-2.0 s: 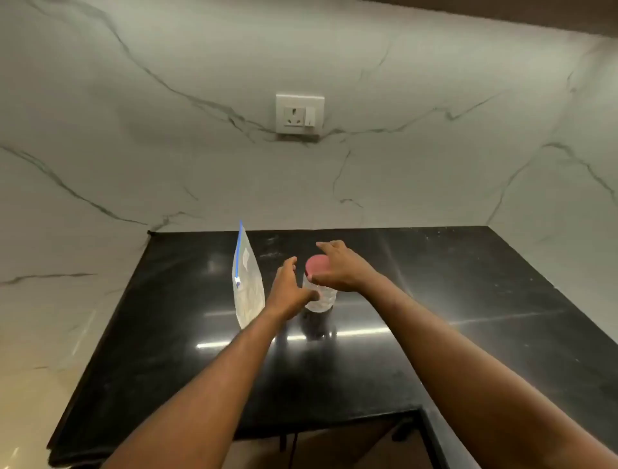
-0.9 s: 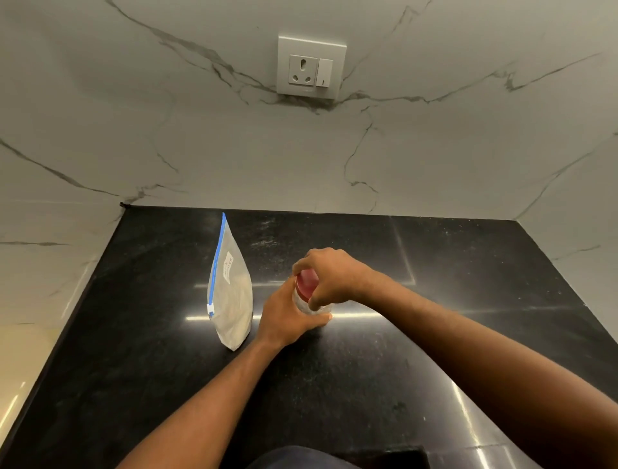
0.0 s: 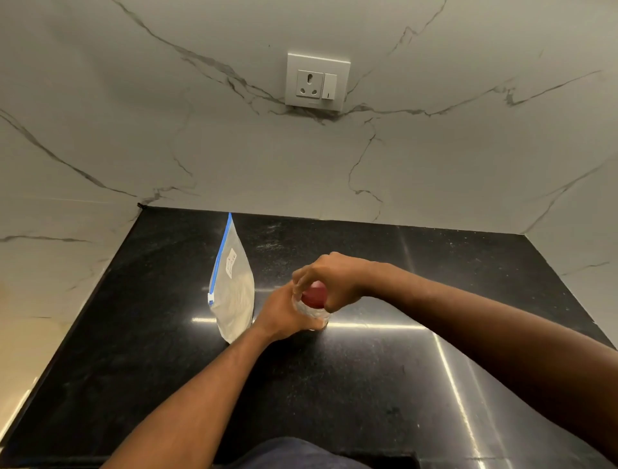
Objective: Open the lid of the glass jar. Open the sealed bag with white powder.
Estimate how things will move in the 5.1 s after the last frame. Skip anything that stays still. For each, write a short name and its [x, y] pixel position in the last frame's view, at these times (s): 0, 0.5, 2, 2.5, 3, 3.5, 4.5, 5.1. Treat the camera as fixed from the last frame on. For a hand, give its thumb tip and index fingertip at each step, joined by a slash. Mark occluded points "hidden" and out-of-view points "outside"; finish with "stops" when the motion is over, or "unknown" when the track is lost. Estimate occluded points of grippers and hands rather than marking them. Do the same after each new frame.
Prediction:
red jar lid: [314, 294] [311, 289] [371, 287] [363, 305] [361, 307] stops
clear bag with blue zipper: [232, 282] [232, 282] [232, 282] [232, 282] [232, 282] [228, 295] [227, 291] [232, 287]
left hand: [329, 324]/[319, 287] [329, 328]/[320, 285] [331, 324]/[313, 281] [315, 338]/[298, 308] [222, 315]/[207, 310] [221, 303]/[199, 299] [208, 300]/[191, 291] [209, 300]/[198, 295]
right hand: [328, 303]/[294, 291] [314, 309]/[301, 273] [354, 300]/[378, 284] [358, 300]/[360, 294] [227, 294]/[197, 282] [223, 294]/[198, 291] [214, 275]/[193, 269] [244, 225]/[232, 220]

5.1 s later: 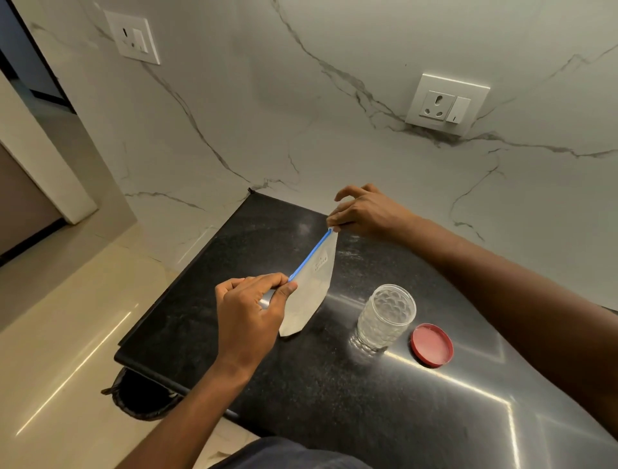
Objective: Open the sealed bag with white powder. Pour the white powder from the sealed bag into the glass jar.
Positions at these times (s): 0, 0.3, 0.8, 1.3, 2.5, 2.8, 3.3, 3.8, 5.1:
clear bag with blue zipper: [309, 281] [309, 282] [311, 287] [303, 289] [308, 294] [303, 297] [331, 243] [412, 226] [486, 286]
left hand: [293, 287]/[284, 279] [295, 288]/[287, 282] [295, 289]/[287, 282] [302, 255]/[309, 261] [298, 255]/[311, 257] [350, 254]/[329, 264] [357, 192]/[350, 203] [480, 159]/[463, 177] [444, 237]/[452, 244]
right hand: [336, 228]/[326, 221] [337, 233]/[325, 223] [344, 239]/[334, 228] [309, 252]/[305, 261] [334, 274]/[331, 284] [327, 265]/[318, 272] [378, 261]/[374, 258] [459, 263]/[458, 258] [573, 296]/[579, 301]

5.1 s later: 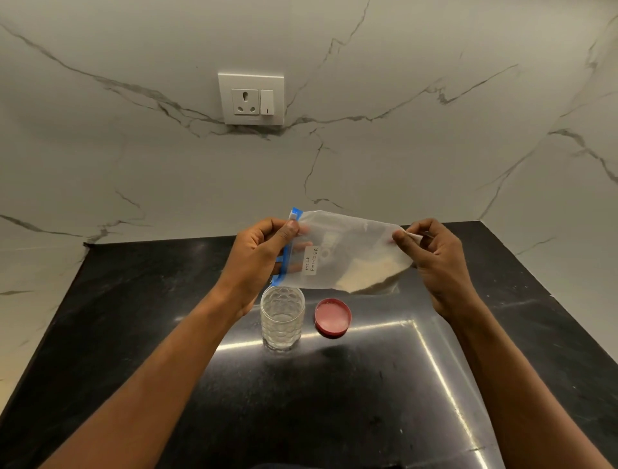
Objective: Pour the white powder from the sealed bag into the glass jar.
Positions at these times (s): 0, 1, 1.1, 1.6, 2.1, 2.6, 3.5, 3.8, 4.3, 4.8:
clear bag with blue zipper: [345, 251] [334, 272] [332, 272] [326, 270] [328, 270] [335, 273] [322, 275] [319, 276] [317, 272] [313, 273]
left hand: [290, 226]/[299, 230] [267, 255]/[273, 257] [265, 256]/[270, 258] [260, 259]/[268, 259] [314, 258]/[293, 210] [335, 254]/[339, 250] [270, 266]/[249, 246] [261, 271]/[253, 257] [255, 276]/[247, 247] [254, 274]/[246, 250]
right hand: [397, 236]/[403, 236] [368, 234]/[377, 230] [366, 235]/[376, 230] [356, 233]/[364, 226] [356, 244]/[362, 236] [369, 275]/[367, 253] [373, 251]/[368, 255] [372, 247]/[364, 241] [364, 239]/[359, 234] [355, 234]/[350, 228]

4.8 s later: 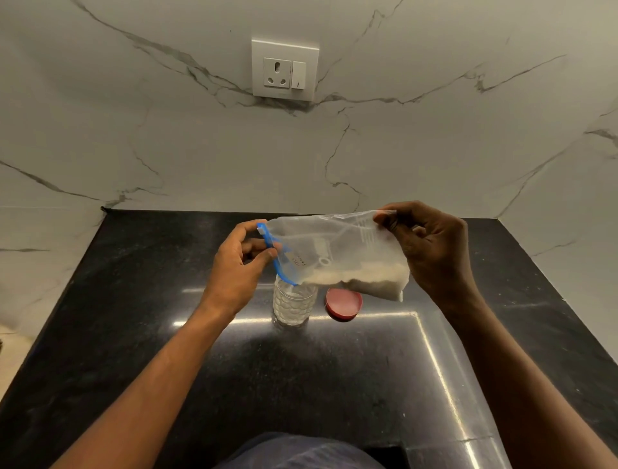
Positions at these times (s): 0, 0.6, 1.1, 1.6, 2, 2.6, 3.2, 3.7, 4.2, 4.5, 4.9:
left hand: [275, 250]/[268, 226] [273, 251]/[267, 230] [275, 249]/[269, 231] [275, 249]/[270, 233] [274, 250]/[271, 235] [274, 252]/[273, 241] [275, 253]/[276, 244] [274, 249]/[277, 237] [277, 248]/[281, 230] [277, 249]/[280, 231] [276, 251]/[282, 237]
right hand: [384, 217]/[380, 211] [379, 217]/[376, 211] [382, 217]/[378, 211] [383, 220]/[380, 216] [382, 220]/[377, 217] [372, 216]/[366, 214] [373, 216]/[369, 212] [369, 217]/[364, 209] stops

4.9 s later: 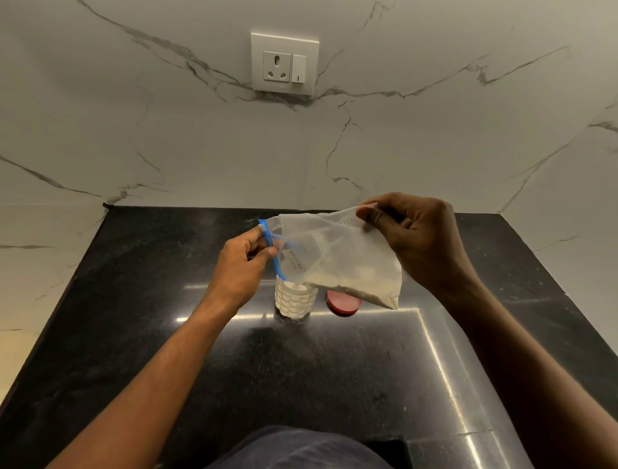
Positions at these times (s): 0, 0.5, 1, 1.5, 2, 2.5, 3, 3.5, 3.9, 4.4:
clear bag with blue zipper: [333, 252] [329, 254] [340, 259] [334, 256] [338, 246] [330, 247] [328, 242] [323, 242] stops
left hand: [277, 245]/[282, 232] [289, 264]/[249, 205] [348, 235]/[348, 235] [277, 239]/[244, 214] [284, 253]/[289, 240] [278, 258]/[284, 240] [277, 258]/[284, 240] [275, 260]/[282, 242] stops
right hand: [368, 209]/[364, 207] [360, 214]/[356, 212] [367, 266]/[372, 239] [384, 257]/[378, 268] [389, 244]/[383, 255] [375, 240]/[375, 237] [369, 233]/[374, 228] [360, 231]/[364, 225] [356, 226]/[359, 220] [354, 225]/[357, 218]

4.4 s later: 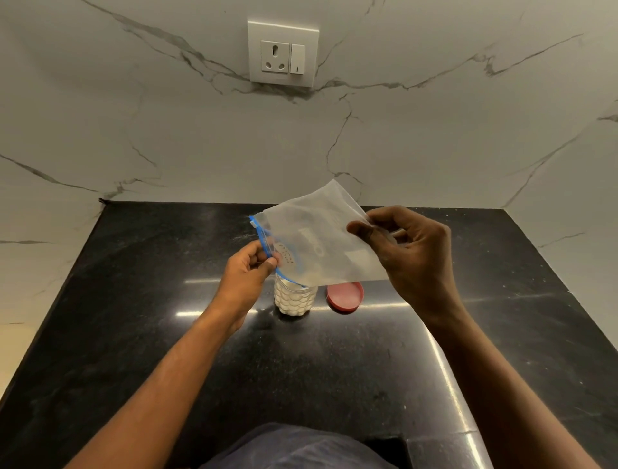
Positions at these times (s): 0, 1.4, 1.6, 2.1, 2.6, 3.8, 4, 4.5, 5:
clear bag with blue zipper: [320, 238] [314, 244] [315, 237] [312, 237] [317, 248] [330, 239] [329, 242] [334, 239] [326, 231]
left hand: [272, 261]/[278, 242] [274, 263]/[278, 247] [276, 263]/[280, 246] [273, 264]/[277, 245] [275, 263]/[276, 244] [286, 245]/[270, 222] [276, 225]/[285, 226] [281, 231]/[284, 229] [264, 231]/[271, 233]
right hand: [355, 225]/[358, 217] [360, 251]/[363, 243] [364, 247]/[365, 241] [362, 250]/[357, 239] [354, 257]/[367, 228] [380, 215]/[375, 204] [375, 218]/[370, 205] [388, 206]/[385, 197] [377, 229]/[376, 220]

